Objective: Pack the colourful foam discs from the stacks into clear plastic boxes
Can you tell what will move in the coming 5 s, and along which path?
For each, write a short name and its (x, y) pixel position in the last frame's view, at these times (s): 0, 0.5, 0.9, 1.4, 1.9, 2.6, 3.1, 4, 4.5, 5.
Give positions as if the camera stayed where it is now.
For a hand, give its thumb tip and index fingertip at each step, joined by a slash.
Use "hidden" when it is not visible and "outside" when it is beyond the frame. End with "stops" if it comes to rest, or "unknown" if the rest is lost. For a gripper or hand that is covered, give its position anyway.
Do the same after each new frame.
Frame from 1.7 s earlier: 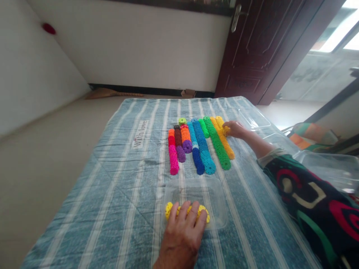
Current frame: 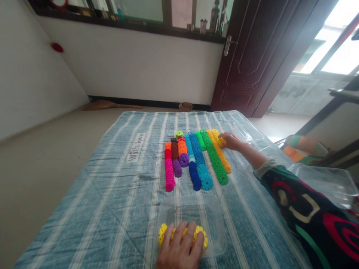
bunch of yellow foam discs: (222, 141) (222, 143) (209, 159) hidden hidden (173, 219) (173, 216) stops
left hand: (197, 244)/(201, 235) (199, 248)/(202, 236) (199, 248)/(205, 236) (202, 250)/(205, 236) (203, 248)/(206, 234) (204, 245)/(206, 234) (200, 244)/(205, 232) unknown
right hand: (222, 146)/(218, 140) (223, 147)/(220, 143) (212, 162)/(207, 160) (174, 217)/(176, 221) (173, 229)/(179, 227) (184, 215)/(182, 215) (187, 212)/(182, 213) (220, 142)/(215, 133) (220, 143)/(214, 134) (224, 140)/(221, 136)

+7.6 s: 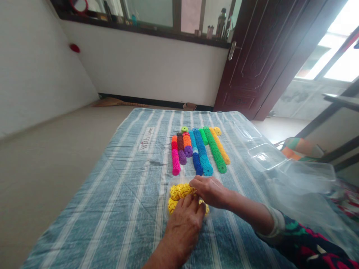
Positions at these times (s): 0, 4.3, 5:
bunch of yellow foam discs: (217, 131) (218, 136) (202, 194)
right hand: (198, 190)/(196, 191) (221, 139)/(213, 137) (208, 188)/(202, 194)

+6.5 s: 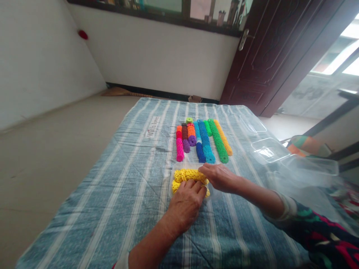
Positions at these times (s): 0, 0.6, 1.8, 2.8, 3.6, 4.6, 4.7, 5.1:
bunch of yellow foam discs: (202, 178) (202, 178) (200, 176) (205, 176) (204, 175) (208, 172) stops
right hand: (208, 175)/(203, 177) (206, 179)/(203, 179) (204, 178)/(202, 179) (210, 184)/(211, 190) (207, 179)/(210, 185) (215, 164)/(212, 169) (214, 165)/(211, 169) (212, 170)/(209, 176)

